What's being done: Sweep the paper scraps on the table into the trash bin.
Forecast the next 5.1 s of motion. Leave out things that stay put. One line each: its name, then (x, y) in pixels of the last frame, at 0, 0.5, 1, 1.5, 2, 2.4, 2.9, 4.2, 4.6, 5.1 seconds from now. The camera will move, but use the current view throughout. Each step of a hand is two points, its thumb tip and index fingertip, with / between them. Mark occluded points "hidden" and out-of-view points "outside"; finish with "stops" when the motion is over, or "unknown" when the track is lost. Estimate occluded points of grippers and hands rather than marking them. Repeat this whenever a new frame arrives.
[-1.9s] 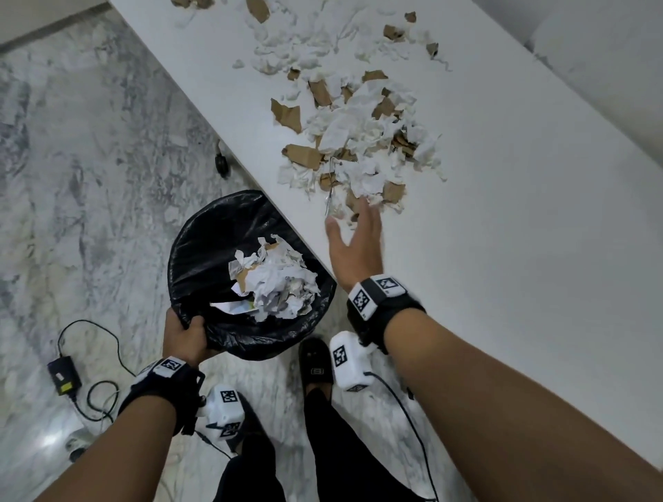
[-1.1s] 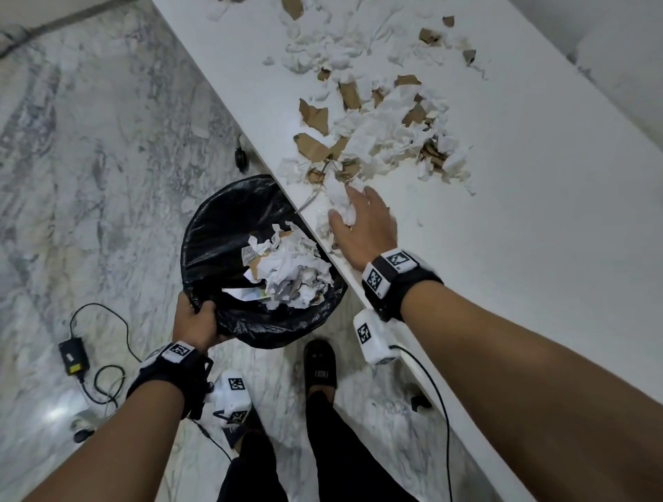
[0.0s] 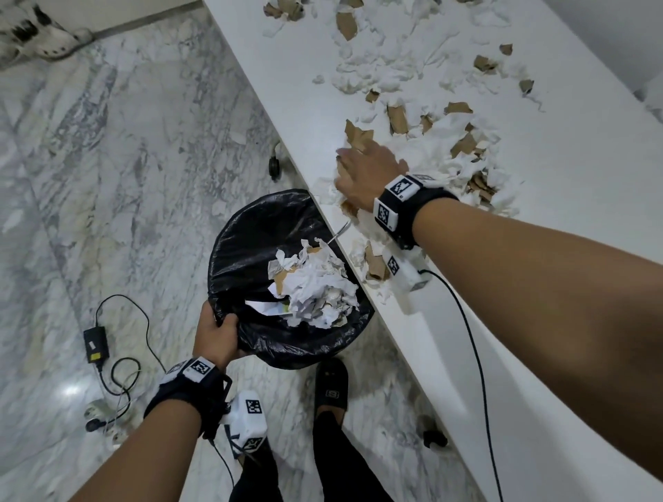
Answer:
black-lined trash bin: (288, 279) (296, 282) (296, 279) (288, 280) (296, 280) (284, 267) (291, 268) (279, 255) (285, 250) (282, 250)
pile of paper and cardboard scraps: (409, 171) (402, 192) (401, 184) (387, 190) (398, 173) (389, 166) (409, 159) (429, 137) (426, 134) (397, 184)
left hand: (234, 316)/(230, 298) (236, 306)/(236, 286) (234, 290)/(238, 272) (233, 288)/(238, 273) (235, 283)/(239, 268) (233, 274)/(238, 256) (233, 274)/(237, 255) (216, 262)/(220, 246) (222, 257)/(229, 238) (230, 253)/(236, 235)
right hand: (337, 180)/(343, 156) (382, 185)/(390, 152) (386, 199)/(408, 180) (319, 259)/(348, 255) (421, 244)/(461, 250) (309, 243)/(333, 236) (341, 174)/(378, 163) (345, 168)/(376, 144) (349, 116)/(399, 91) (317, 193)/(328, 164)

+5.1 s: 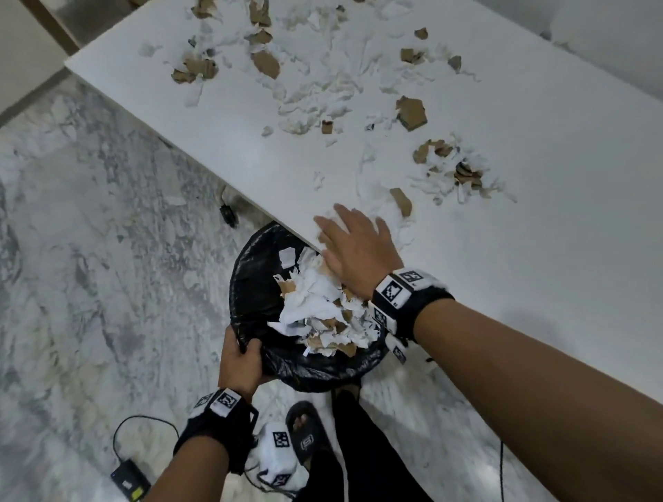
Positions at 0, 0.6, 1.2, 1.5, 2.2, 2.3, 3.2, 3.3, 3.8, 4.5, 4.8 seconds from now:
black-lined trash bin: (306, 311) (321, 316) (310, 304) (318, 310) (298, 303) (297, 305) (300, 301) (306, 303) (294, 300) (276, 294) (270, 294)
pile of paper and cardboard scraps: (388, 202) (383, 205) (352, 226) (363, 229) (320, 244) (318, 248) (312, 284) (322, 283) (314, 279) (290, 284) (267, 289)
left hand: (257, 340)/(254, 319) (273, 338)/(270, 319) (264, 326)/(261, 306) (269, 334)/(267, 313) (259, 333)/(255, 313) (256, 334)/(251, 314) (243, 334)/(240, 317) (247, 337)/(244, 319) (249, 336)/(245, 319) (229, 333)/(225, 315) (223, 337)/(220, 318)
right hand: (326, 248)/(322, 215) (422, 158)/(447, 139) (367, 207)/(385, 178) (459, 186)/(491, 175) (325, 260)/(346, 234) (334, 249)/(348, 226) (338, 225)/(329, 205) (374, 221)/(374, 202) (330, 264)/(332, 239) (292, 238)/(293, 202) (264, 287)/(249, 262)

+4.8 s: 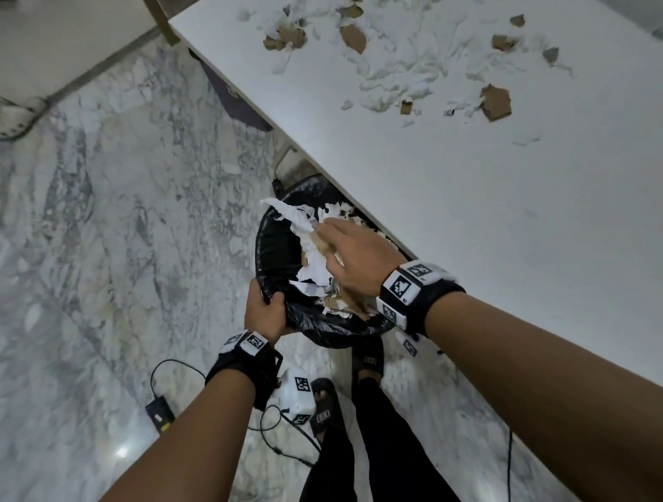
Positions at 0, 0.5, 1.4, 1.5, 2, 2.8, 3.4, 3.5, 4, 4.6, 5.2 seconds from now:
black-lined trash bin: (326, 264) (320, 267) (346, 273) (346, 271) (333, 273) (258, 260) outside outside outside outside outside
pile of paper and cardboard scraps: (323, 259) (319, 265) (351, 274) (351, 271) (340, 275) (273, 249) outside outside outside outside outside
pile of paper and cardboard scraps: (399, 54) (399, 54) (399, 54) (399, 54) (399, 54) (399, 54) (399, 54) (399, 54) (399, 54) (388, 45) (396, 49)
left hand: (278, 296)/(277, 278) (271, 302)/(269, 283) (295, 297)/(294, 277) (296, 295)/(294, 276) (290, 306)/(286, 289) (170, 307)/(175, 291) outside outside outside outside outside
right hand: (330, 253)/(318, 228) (307, 268)/(312, 268) (502, 154)/(523, 138) (483, 168)/(502, 150) (373, 255)/(363, 223) (399, 243)/(411, 214) (619, 38)/(628, 82) (631, 52)/(636, 81) (541, 44)/(553, 79) (460, 62)/(481, 80) (540, 15)/(567, 32)

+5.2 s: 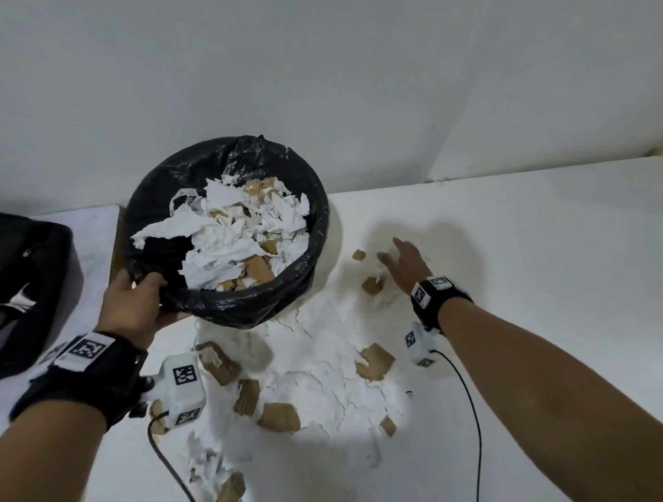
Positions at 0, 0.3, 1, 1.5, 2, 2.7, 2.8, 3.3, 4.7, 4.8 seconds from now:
black-lined trash bin: (227, 230) (206, 229) (141, 253) (124, 275) (220, 224) (284, 204) (275, 206) (208, 224) (81, 285) (72, 295)
pile of paper and cardboard scraps: (240, 233) (219, 231) (155, 254) (138, 275) (232, 227) (294, 208) (284, 210) (222, 227) (97, 284) (89, 293)
pile of paper and cardboard scraps: (311, 373) (303, 373) (284, 376) (278, 390) (299, 380) (315, 365) (312, 363) (294, 374) (260, 422) (261, 413)
left hand: (164, 279)/(162, 268) (145, 280)/(146, 270) (76, 318)/(75, 308) (52, 348)/(49, 335) (158, 283)/(154, 271) (227, 250)/(227, 239) (217, 252)/(217, 240) (149, 281)/(146, 266) (8, 375)/(4, 361) outside
right hand: (380, 255)/(396, 238) (342, 263)/(349, 246) (285, 249)/(289, 230) (238, 307)/(238, 302) (375, 260)/(389, 240) (394, 254)/(401, 236) (384, 258)/(394, 240) (328, 271)/(331, 249) (256, 339)/(245, 320) (232, 329)/(220, 302)

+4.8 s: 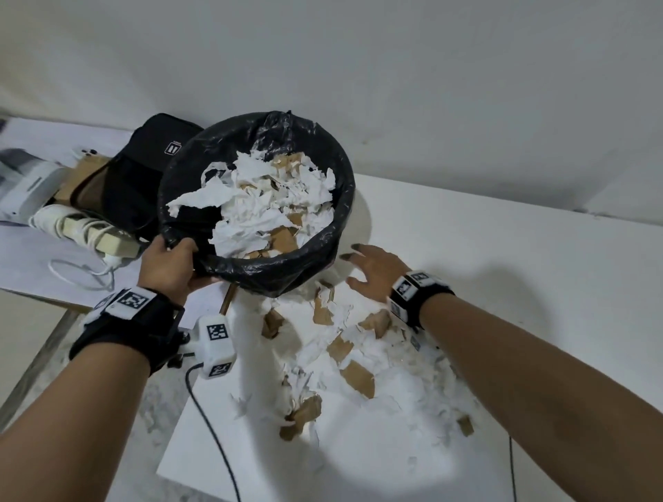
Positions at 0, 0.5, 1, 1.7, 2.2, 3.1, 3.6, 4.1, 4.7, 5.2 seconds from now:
black-lined trash bin: (257, 202) (241, 203) (340, 207) (357, 203) (335, 201) (350, 234) (345, 232) (371, 240) (374, 256) (344, 268)
pile of paper and cardboard scraps: (267, 205) (252, 205) (349, 214) (366, 209) (343, 207) (359, 240) (353, 238) (379, 248) (383, 264) (354, 274)
pile of paper and cardboard scraps: (363, 354) (346, 360) (384, 361) (393, 358) (378, 360) (362, 403) (361, 396) (378, 405) (371, 414) (346, 426)
left hand: (195, 247)/(196, 236) (179, 253)/(180, 240) (277, 243)/(279, 233) (298, 234)/(301, 223) (278, 237)/(280, 226) (284, 267)/(284, 250) (280, 265)/(283, 254) (303, 269)/(305, 259) (302, 285)/(304, 274) (267, 297)/(271, 283)
right hand: (348, 279)/(343, 253) (357, 308)/(349, 289) (464, 321)/(487, 304) (432, 304)/(447, 284) (392, 300)/(398, 276) (405, 371)/(410, 345) (416, 350)/(420, 329) (490, 396)/(521, 383) (483, 417)/(512, 404) (412, 410)/(434, 387)

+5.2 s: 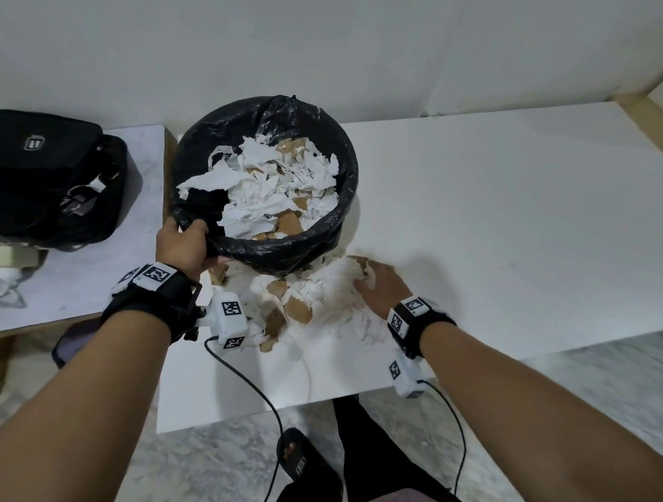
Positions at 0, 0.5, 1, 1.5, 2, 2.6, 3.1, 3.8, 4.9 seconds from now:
black-lined trash bin: (263, 184) (200, 184) (180, 184) (202, 187) (224, 223) (253, 291) (313, 472) outside (394, 452)
pile of paper and cardboard scraps: (273, 187) (212, 186) (192, 187) (213, 189) (236, 226) (262, 289) (320, 463) outside (397, 443)
pile of paper and cardboard scraps: (309, 298) (289, 300) (293, 291) (291, 309) (305, 340) (416, 381) (416, 381) (416, 381) (352, 333)
left hand: (205, 229)/(204, 218) (139, 239)/(135, 226) (126, 243)/(123, 231) (148, 245)/(145, 235) (162, 280)/(160, 268) (187, 379)/(175, 362) outside outside outside
right hand: (354, 280)/(365, 262) (326, 270)/(346, 256) (281, 250)/(282, 225) (300, 304)/(302, 280) (337, 286)/(343, 262) (400, 297)/(401, 277) (449, 394)/(438, 360) (438, 391)/(414, 364) (367, 319)/(347, 288)

